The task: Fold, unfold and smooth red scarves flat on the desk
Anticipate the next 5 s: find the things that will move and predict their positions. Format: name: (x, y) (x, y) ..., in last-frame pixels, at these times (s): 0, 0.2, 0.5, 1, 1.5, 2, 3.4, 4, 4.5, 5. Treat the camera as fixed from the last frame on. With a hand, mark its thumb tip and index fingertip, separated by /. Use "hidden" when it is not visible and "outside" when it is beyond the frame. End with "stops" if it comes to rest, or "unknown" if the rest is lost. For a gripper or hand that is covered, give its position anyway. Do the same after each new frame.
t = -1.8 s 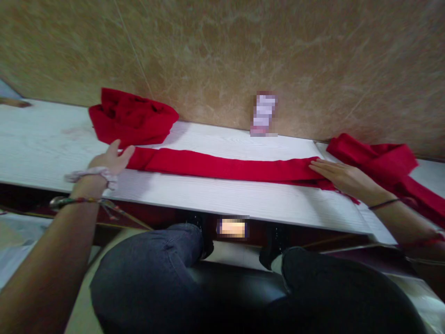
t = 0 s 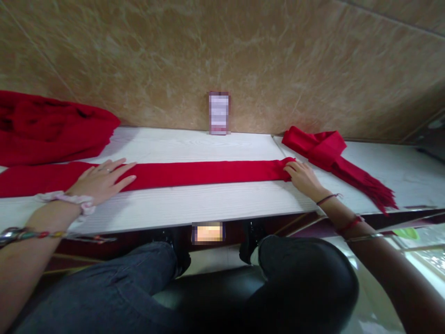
long red fringed scarf: (163, 174) (163, 174) (156, 174) (158, 172) (155, 172) (166, 173) (141, 167) (142, 170) stops
right hand: (290, 172)/(283, 169) (293, 172)/(283, 164) (289, 163)/(279, 158) (289, 171)/(277, 164) (291, 172)/(281, 159) (300, 160)/(291, 157) (265, 171)/(257, 170) (269, 173)/(260, 175) (268, 171)/(260, 172) (266, 161)/(257, 164)

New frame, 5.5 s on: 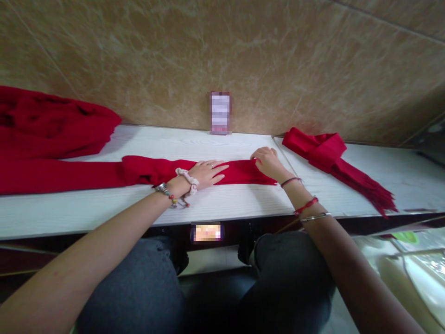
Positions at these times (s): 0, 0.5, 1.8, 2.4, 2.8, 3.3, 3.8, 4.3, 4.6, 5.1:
right hand: (261, 161)/(254, 162) (263, 163)/(255, 164) (280, 168)/(278, 172) (279, 164)/(272, 166) (266, 167)/(257, 169) (267, 167)/(259, 170) (264, 167)/(253, 167) (265, 167)/(254, 168) (281, 164)/(272, 166) (274, 161)/(270, 164)

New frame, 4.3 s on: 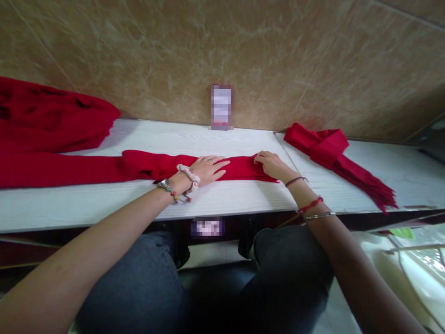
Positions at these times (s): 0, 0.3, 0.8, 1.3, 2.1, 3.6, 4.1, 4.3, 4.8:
long red fringed scarf: (141, 165) (142, 166) (142, 165) (142, 166) (150, 170) (217, 171) (213, 172) (216, 173) (198, 174)
left hand: (224, 171)/(229, 162) (225, 171)/(229, 163) (224, 172)/(229, 162) (226, 172)/(230, 163) (228, 183)/(229, 165) (100, 180)/(98, 170) outside/(10, 155) outside outside
right hand: (266, 164)/(255, 164) (282, 160)/(274, 162) (276, 157)/(271, 161) (265, 157)/(262, 151) (246, 180)/(244, 160) (234, 174)/(226, 159) (236, 178)/(227, 165) (239, 178)/(230, 165) (232, 187)/(225, 167)

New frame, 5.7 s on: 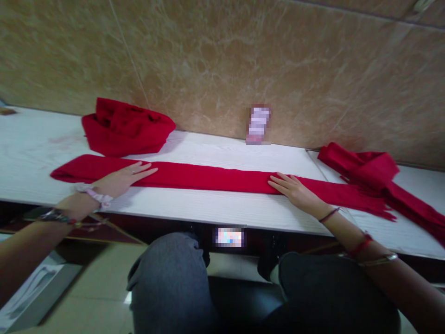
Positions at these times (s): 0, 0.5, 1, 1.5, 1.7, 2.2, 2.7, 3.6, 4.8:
long red fringed scarf: (222, 179) (222, 179) (227, 179) (231, 178) (232, 178) (236, 180) (235, 180) (233, 182) (216, 179)
right hand: (284, 190)/(266, 183) (288, 189)/(267, 185) (278, 190)/(259, 184) (217, 187)/(202, 183) (219, 187)/(204, 185) (188, 186)/(174, 183) (190, 188)/(175, 187) (166, 186)/(152, 183) (254, 200)/(251, 181)

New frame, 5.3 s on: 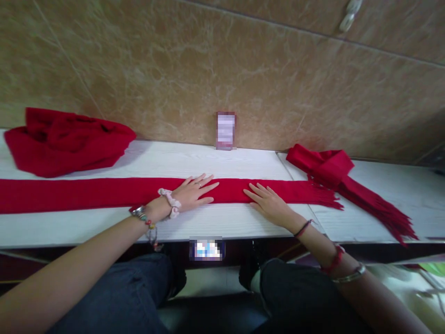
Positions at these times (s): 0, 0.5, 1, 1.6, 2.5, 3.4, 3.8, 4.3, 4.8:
left hand: (212, 199)/(217, 184) (192, 195)/(200, 184) (228, 204)/(233, 189) (248, 199)/(250, 183) (245, 203)/(245, 185) (200, 193)/(206, 182) (198, 200)/(202, 184) (185, 199)/(209, 192) (189, 197)/(209, 191)
right hand: (250, 205)/(244, 191) (263, 199)/(260, 185) (283, 192)/(277, 182) (262, 190)/(259, 179) (267, 195)/(263, 183) (254, 193)/(251, 181) (250, 199)/(245, 185) (276, 200)/(257, 190) (280, 195)/(266, 185)

